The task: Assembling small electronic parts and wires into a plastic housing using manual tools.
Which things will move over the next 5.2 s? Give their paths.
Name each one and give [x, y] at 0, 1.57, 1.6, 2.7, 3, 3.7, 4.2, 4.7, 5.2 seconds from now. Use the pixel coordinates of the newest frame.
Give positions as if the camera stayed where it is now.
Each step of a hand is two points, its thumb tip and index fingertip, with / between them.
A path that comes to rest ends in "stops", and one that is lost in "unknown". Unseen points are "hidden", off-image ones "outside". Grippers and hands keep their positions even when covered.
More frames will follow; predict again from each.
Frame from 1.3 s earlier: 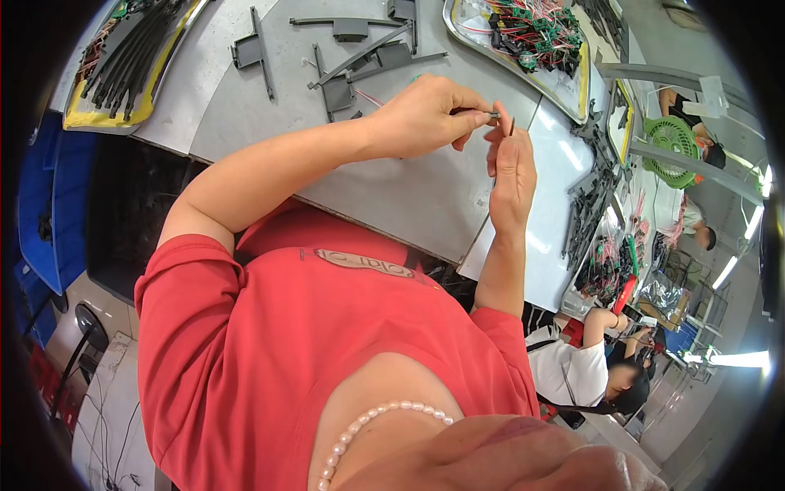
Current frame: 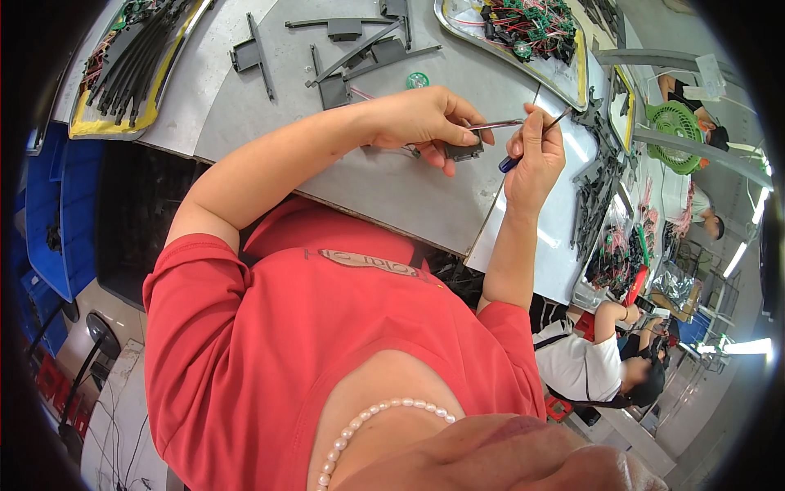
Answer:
blue-handled screwdriver: [535, 140] [510, 138] [510, 138] [505, 133] [506, 134] [506, 134] [523, 128] [561, 159] [571, 174]
gray plastic housing with long arms: [462, 146] [465, 137] [465, 137] [462, 135] [465, 133] [466, 133] [466, 128] [517, 98] [537, 99]
red and white wire harness with green boards: [407, 147] [399, 150] [399, 150] [416, 157] [414, 156] [414, 156] [416, 160] [456, 126] [465, 121]
left hand: [473, 145]/[488, 145] [464, 142]/[484, 138] [463, 142]/[483, 138] [474, 138]/[484, 137] [464, 141]/[485, 139] [455, 143]/[484, 139] [446, 135]/[478, 122] [440, 59]/[437, 55] [417, 78]/[433, 90]
right hand: [538, 115]/[526, 108] [483, 128]/[486, 111] stops

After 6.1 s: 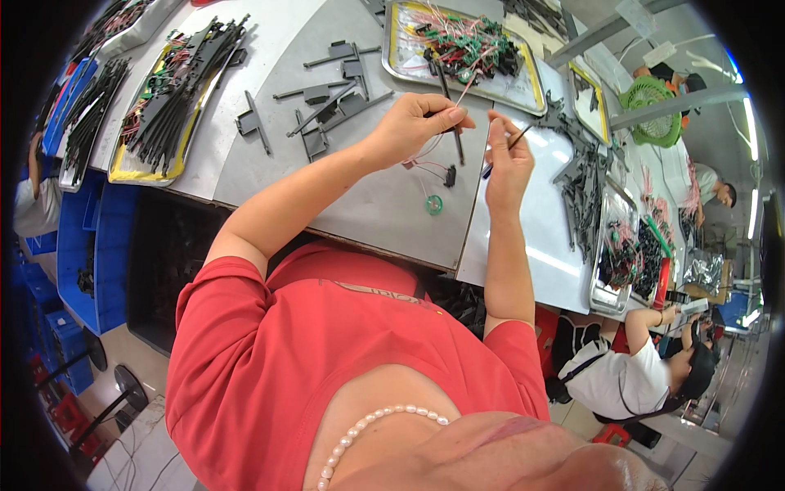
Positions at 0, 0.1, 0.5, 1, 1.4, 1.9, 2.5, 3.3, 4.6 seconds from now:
blue-handled screwdriver: [507, 150] [514, 151] [503, 152] [506, 157] [496, 156] [487, 158] [479, 155] hidden [485, 151]
gray plastic housing with long arms: [450, 113] [444, 133] [430, 150] [422, 155] [416, 173] [409, 175] [416, 162] [414, 140] [426, 138]
red and white wire harness with green boards: [423, 166] [413, 171] [395, 187] [387, 194] [371, 190] [367, 193] [368, 199] [365, 197] [388, 192]
left hand: [461, 113]/[466, 123] [458, 136]/[459, 147] [439, 159]/[447, 159] [439, 158]/[445, 159] [447, 152]/[461, 154] [449, 151]/[456, 165] [446, 153]/[448, 158] [439, 136]/[444, 135] [442, 144]/[444, 147]
right hand: [495, 124]/[489, 114] [503, 126]/[501, 110] [479, 134]/[475, 130] [476, 142]/[477, 136] [471, 141]/[470, 139] [461, 146]/[459, 143] [457, 139]/[452, 144] [465, 146]/[450, 119] [477, 129]/[471, 126]

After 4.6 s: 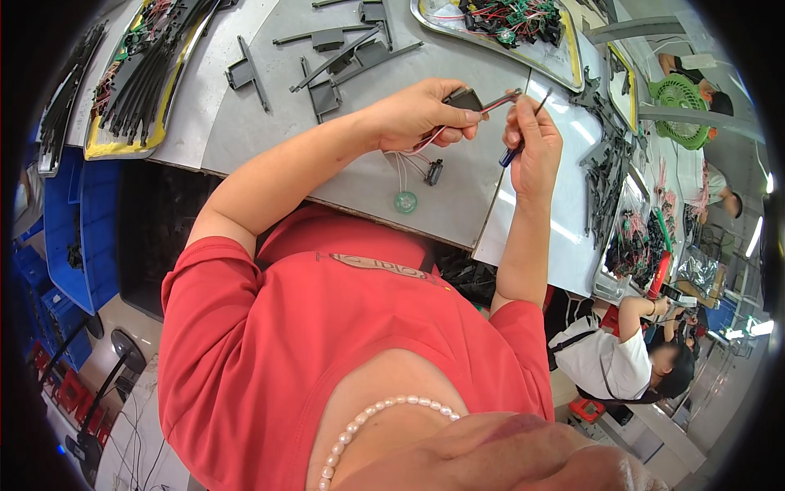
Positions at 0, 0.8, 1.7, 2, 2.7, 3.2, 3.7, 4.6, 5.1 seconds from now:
blue-handled screwdriver: [525, 129] [510, 130] [503, 128] [491, 136] [486, 144] [485, 144] [495, 118] [536, 116] [515, 107]
gray plastic housing with long arms: [462, 104] [462, 103] [457, 98] [456, 87] [453, 85] [455, 88] [461, 69] [486, 73] [454, 79]
red and white wire harness with green boards: [411, 162] [410, 162] [405, 156] [403, 153] [401, 152] [402, 154] [432, 128] [439, 104] [441, 128]
left hand: [482, 116]/[481, 117] [474, 117]/[468, 113] [472, 111]/[465, 107] [471, 101]/[475, 94] [463, 97]/[471, 89] [463, 98]/[470, 88] [474, 72]/[490, 73] [459, 90]/[460, 74] [480, 87]/[485, 93]
right hand: [521, 103]/[512, 97] [485, 113]/[482, 111] [481, 109]/[477, 109] [494, 109]/[480, 90] [484, 124]/[469, 100] [484, 121]/[469, 100] [475, 109]/[469, 102] [521, 103]/[505, 105] [501, 106]/[487, 109]

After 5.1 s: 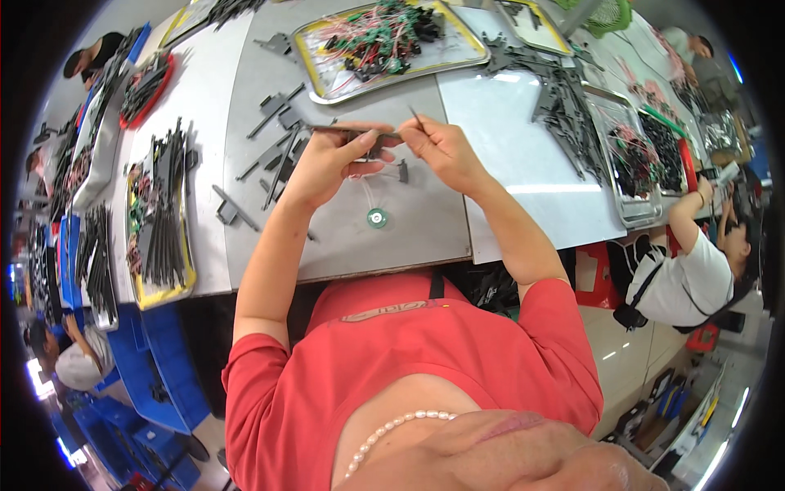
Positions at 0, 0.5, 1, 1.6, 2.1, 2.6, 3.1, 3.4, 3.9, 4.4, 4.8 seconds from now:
blue-handled screwdriver: [420, 122] [500, 116] [543, 118] [497, 88] [445, 137] [443, 145] [446, 139] [448, 139] [447, 129] [446, 120] [424, 137]
gray plastic housing with long arms: [358, 136] [353, 139] [352, 131] [355, 132] [358, 147] [358, 155] [357, 160] [355, 160] [389, 170] [413, 158] [401, 149]
red and white wire harness with green boards: [373, 178] [383, 164] [375, 164] [373, 167] [383, 164] [386, 164] [388, 164] [387, 164] [387, 142] [410, 204] [391, 200]
gray plastic cover plate: hidden hidden [541, 85] [442, 81] [379, 132] [373, 142] [370, 150] [369, 150] [403, 167] [435, 154] [422, 145]
left hand: [375, 130]/[390, 128] [358, 129]/[372, 129] [357, 121]/[372, 120] [382, 138]/[370, 117] [378, 146]/[378, 128] [375, 151]/[380, 133] [371, 159]/[376, 140] [370, 160]/[378, 142] [413, 189]/[412, 180] [411, 171]/[407, 184] [388, 151]/[390, 168]
right hand: [405, 130]/[402, 139] [525, 70]/[530, 68] [532, 105]/[541, 104] [477, 63]/[469, 66] [422, 118]/[426, 116] [417, 126]/[425, 125] [416, 138]/[410, 127] [418, 139]/[413, 131] [376, 186]/[374, 161] [421, 108]/[411, 124] [408, 118]/[391, 132]

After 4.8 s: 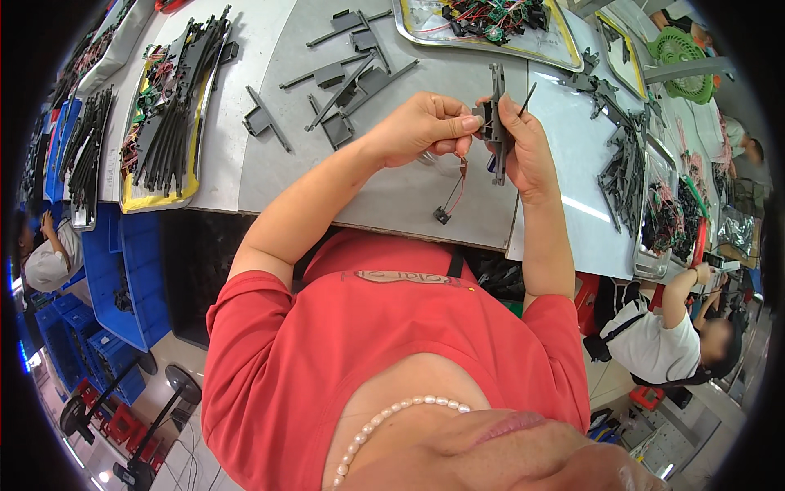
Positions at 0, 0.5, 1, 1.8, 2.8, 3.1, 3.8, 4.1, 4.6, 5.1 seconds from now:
blue-handled screwdriver: [515, 122] [520, 112] [506, 130] [499, 139] [513, 149] [506, 144] [500, 139] [486, 138] [484, 137] [512, 45]
gray plastic housing with long arms: [489, 123] [489, 123] [469, 96] [439, 111] outside hidden hidden hidden hidden hidden
red and white wire harness with green boards: [459, 169] [455, 168] [432, 139] [416, 122] [265, 72] hidden hidden hidden hidden hidden
gray plastic cover plate: [499, 124] [496, 123] [479, 90] [447, 104] outside [157, 116] stops
left hand: [479, 120]/[471, 136] [477, 123]/[466, 140] [464, 98]/[461, 104] [414, 41]/[434, 50] outside [125, 71]/[108, 62] [192, 59]/[188, 45] [338, 15]/[325, 18] [361, 24]/outside [348, 20]/[343, 3]
right hand: [509, 96]/[480, 100] [503, 102]/[484, 107] [482, 109]/[472, 114] [478, 114]/[454, 119] [476, 129]/[466, 106] [467, 126]/[457, 111] [465, 123]/[454, 113] [463, 114]/[443, 117] [457, 125]/[446, 123] [479, 40]/[486, 44]

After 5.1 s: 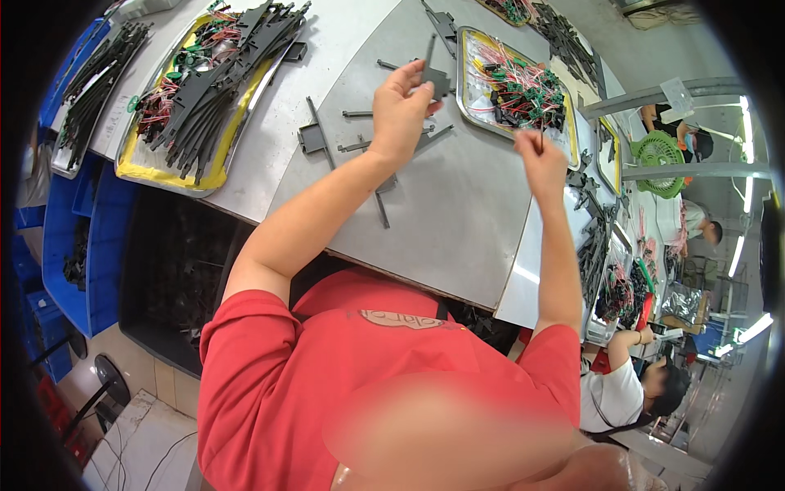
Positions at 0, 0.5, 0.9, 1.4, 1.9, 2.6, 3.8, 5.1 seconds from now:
blue-handled screwdriver: [541, 145] [555, 114] [562, 95] [587, 55] [528, 177] [471, 122] [560, 210] [544, 213]
gray plastic housing with long arms: [433, 82] [435, 80] [433, 84] [430, 85] [442, 91] [438, 88] [489, 211] [479, 215]
red and white wire harness with green boards: hidden hidden [508, 74] [548, 28] [488, 143] [458, 178] [468, 224] [434, 229]
left hand: [435, 82]/[431, 61] [433, 81]/[430, 63] [432, 83]/[427, 69] [424, 80]/[433, 84] [434, 92]/[454, 96] [437, 85]/[441, 72] [518, 190]/[520, 195] [514, 205]/[512, 209]
right hand: [518, 134]/[519, 137] [513, 49]/[527, 52] [504, 80]/[529, 74] [568, 16]/[568, 25] [501, 161]/[502, 161] [459, 132]/[467, 131] [536, 191]/[535, 190] [522, 201]/[517, 194]

